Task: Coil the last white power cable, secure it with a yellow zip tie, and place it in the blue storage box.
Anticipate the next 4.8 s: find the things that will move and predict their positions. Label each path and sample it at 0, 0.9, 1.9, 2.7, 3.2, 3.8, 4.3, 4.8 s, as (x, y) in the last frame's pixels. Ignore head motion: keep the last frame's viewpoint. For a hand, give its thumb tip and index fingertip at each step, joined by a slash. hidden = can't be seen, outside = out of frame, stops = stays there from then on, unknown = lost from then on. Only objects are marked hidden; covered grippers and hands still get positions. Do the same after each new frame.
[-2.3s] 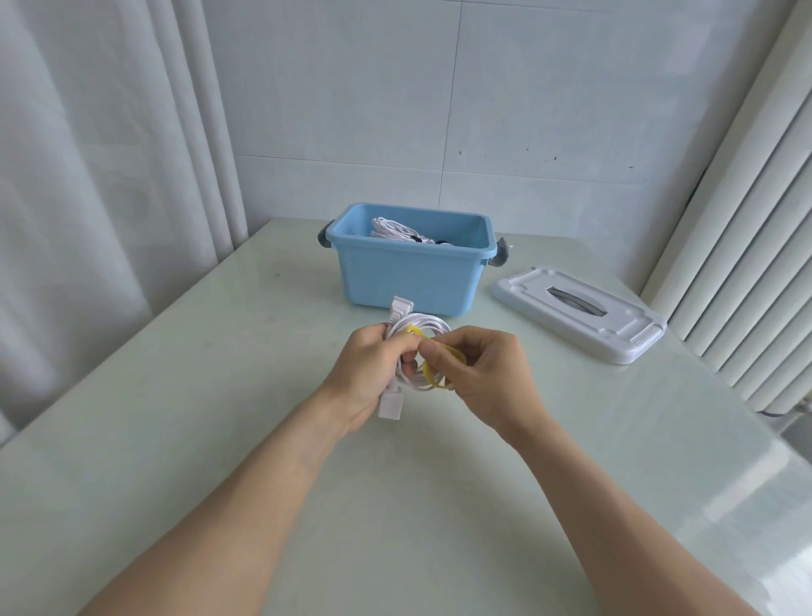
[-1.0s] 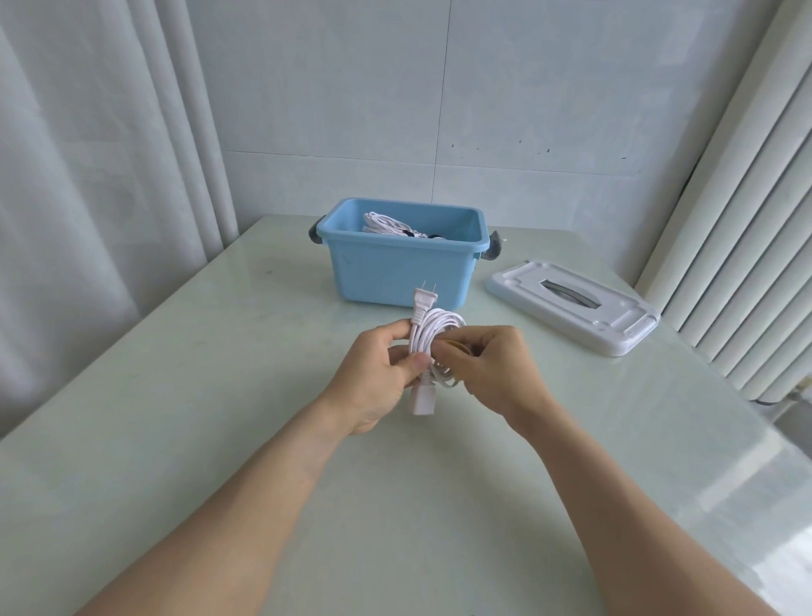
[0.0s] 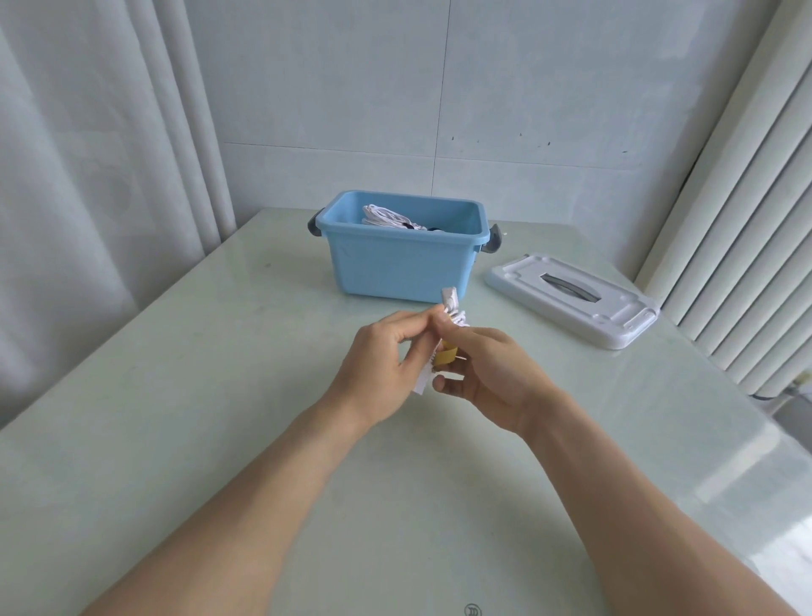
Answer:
coiled white power cable: (441, 338) (443, 336) (429, 349) (428, 336) (424, 338) (408, 326) (408, 333) (433, 376)
yellow cable tie: (445, 354) (437, 349) (436, 353) (435, 354) (434, 358) (423, 340) (421, 326) (443, 341)
left hand: (436, 325)/(452, 309) (420, 332)/(437, 329) (426, 335)/(439, 340) (438, 334)/(437, 310) (427, 337)/(439, 350) (408, 324)/(413, 341) (398, 325)/(402, 335) (438, 356)/(423, 382)
right hand: (434, 314)/(423, 342) (431, 324)/(420, 347) (435, 345)/(431, 370) (428, 339)/(417, 355) (432, 341)/(417, 352) (444, 348)/(431, 332) (439, 332)/(416, 317) (451, 319)/(436, 318)

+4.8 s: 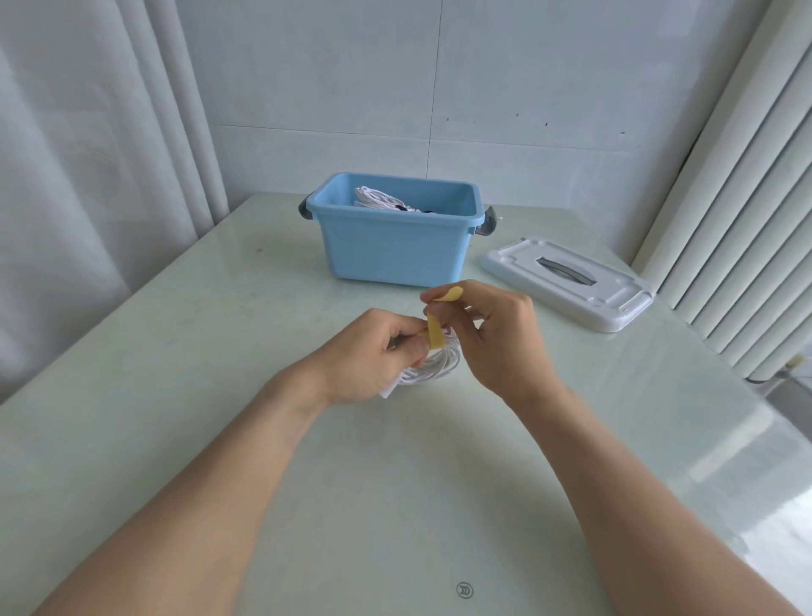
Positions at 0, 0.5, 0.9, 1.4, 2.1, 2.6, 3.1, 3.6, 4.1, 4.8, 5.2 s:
coiled white power cable: (426, 358) (422, 352) (433, 367) (458, 359) (458, 362) (442, 358) (423, 353) (421, 358) (426, 370) (439, 368) (429, 352)
yellow cable tie: (436, 324) (431, 313) (437, 328) (454, 325) (451, 353) (437, 341) (412, 329) (413, 346) (427, 338) (440, 343) (433, 324)
left hand: (431, 339)/(416, 364) (435, 319)/(407, 355) (427, 342)/(425, 370) (434, 343)/(439, 307) (434, 345)/(454, 337) (418, 326)/(437, 339) (396, 326)/(412, 349) (407, 320)/(416, 345) (417, 335)/(425, 348) (439, 350)/(435, 347) (432, 329)/(430, 297)
right hand: (444, 301)/(429, 300) (442, 290)/(430, 294) (438, 308)/(426, 312) (450, 322)/(449, 313) (465, 299)/(477, 299) (447, 301)/(455, 314) (422, 339)/(423, 331) (417, 353)/(413, 353) (435, 321)/(424, 330) (429, 323)/(453, 324) (474, 276)/(463, 314)

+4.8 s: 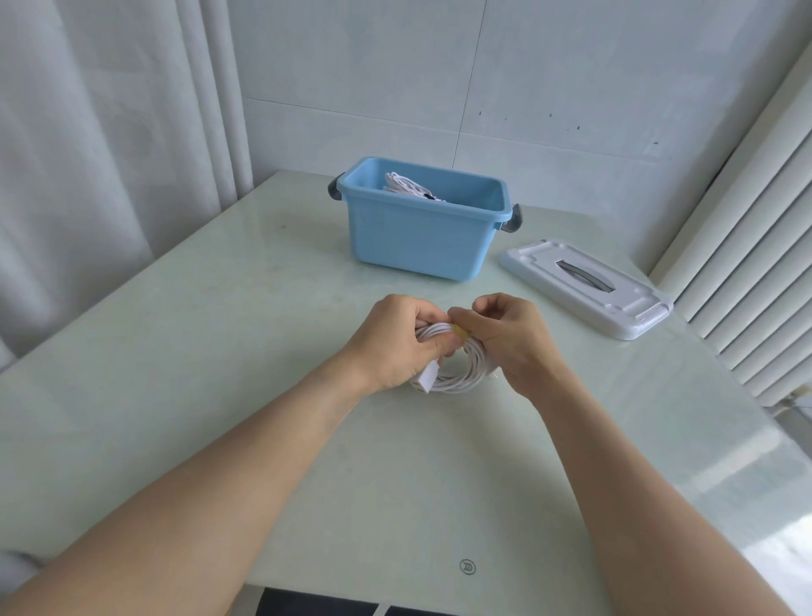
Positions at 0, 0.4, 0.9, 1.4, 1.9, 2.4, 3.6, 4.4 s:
coiled white power cable: (453, 358) (445, 341) (443, 136) (419, 202) (419, 202) (419, 202) hidden hidden
yellow cable tie: (459, 333) (454, 313) (462, 124) hidden hidden hidden hidden hidden
white box lid with gray handle: (586, 286) (586, 286) (586, 286) (586, 286) (586, 286) (625, 235) (438, 202) (437, 201)
left hand: (458, 339)/(453, 336) (452, 317)/(453, 286) (444, 135)/(441, 128) (469, 189)/(446, 186) (433, 225)/(435, 217) (359, 247)/(329, 187) (364, 207)/(332, 179) (357, 201)/(353, 163)
right hand: (449, 312)/(473, 315) (499, 270)/(484, 307) (524, 283)/(521, 325) (522, 287)/(527, 323) (579, 333)/(593, 292) (625, 284)/(627, 280) (495, 206)/(510, 203) (497, 203)/(522, 193)

